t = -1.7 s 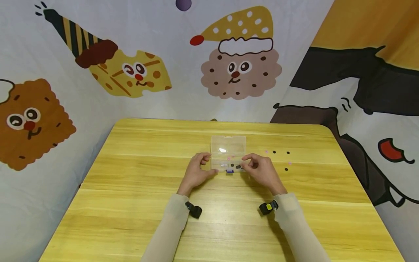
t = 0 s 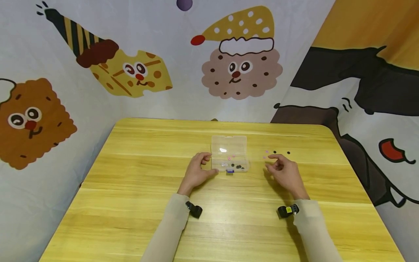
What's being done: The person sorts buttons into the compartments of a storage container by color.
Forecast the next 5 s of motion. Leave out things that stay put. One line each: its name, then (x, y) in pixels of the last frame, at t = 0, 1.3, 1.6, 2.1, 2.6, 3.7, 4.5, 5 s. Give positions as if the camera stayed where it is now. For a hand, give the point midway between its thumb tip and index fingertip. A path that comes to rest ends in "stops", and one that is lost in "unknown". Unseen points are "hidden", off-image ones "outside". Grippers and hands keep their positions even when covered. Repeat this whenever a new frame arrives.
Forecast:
black button: (287, 169) (287, 169) (287, 169) (286, 169) (286, 169) (285, 170) (276, 170) (270, 169)
right hand: (269, 162) (292, 169) (291, 171) (290, 170) (289, 171) (290, 172) (280, 171) (274, 169)

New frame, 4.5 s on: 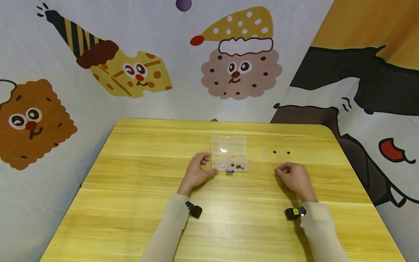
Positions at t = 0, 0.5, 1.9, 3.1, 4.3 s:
black button: (276, 170) (269, 169) (249, 163) (239, 163) hidden
right hand: (280, 171) (274, 169) (252, 164) (240, 165) (261, 164)

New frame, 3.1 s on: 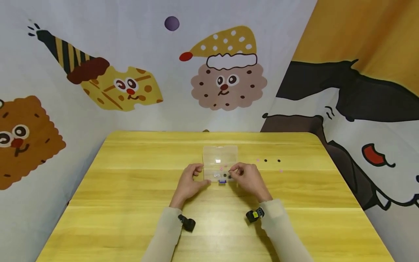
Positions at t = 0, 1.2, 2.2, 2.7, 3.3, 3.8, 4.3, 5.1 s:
right hand: (232, 173) (252, 172) (276, 170) (283, 171) stops

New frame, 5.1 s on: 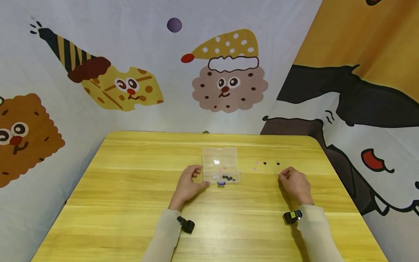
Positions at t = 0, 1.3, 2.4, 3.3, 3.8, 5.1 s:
pink button: (280, 175) (268, 146) (268, 146) hidden hidden hidden
right hand: (284, 176) (282, 173) (273, 150) stops

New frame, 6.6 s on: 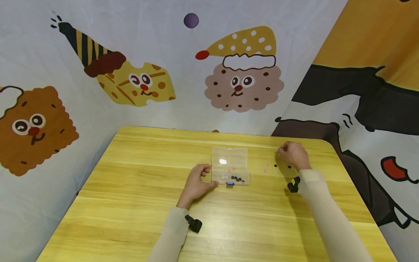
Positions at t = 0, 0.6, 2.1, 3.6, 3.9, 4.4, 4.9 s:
pink button: (278, 149) (275, 150) (251, 163) hidden hidden hidden hidden
right hand: (283, 150) (278, 151) (254, 164) (250, 162) (256, 160) (272, 158) (286, 160)

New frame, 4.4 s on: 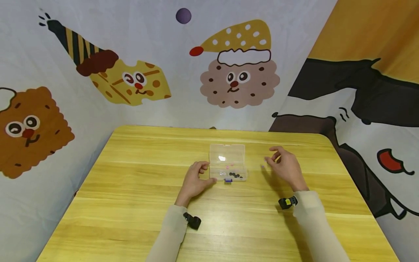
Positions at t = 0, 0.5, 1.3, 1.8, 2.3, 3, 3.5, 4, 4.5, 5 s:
black button: (287, 162) (287, 162) (287, 162) (286, 162) (286, 162) (284, 162) (279, 163) (274, 164) (266, 164) (257, 164)
right hand: (269, 154) (284, 155) (292, 163) (290, 163) (290, 163) (288, 164) (284, 165) (278, 165) (269, 165) (260, 166)

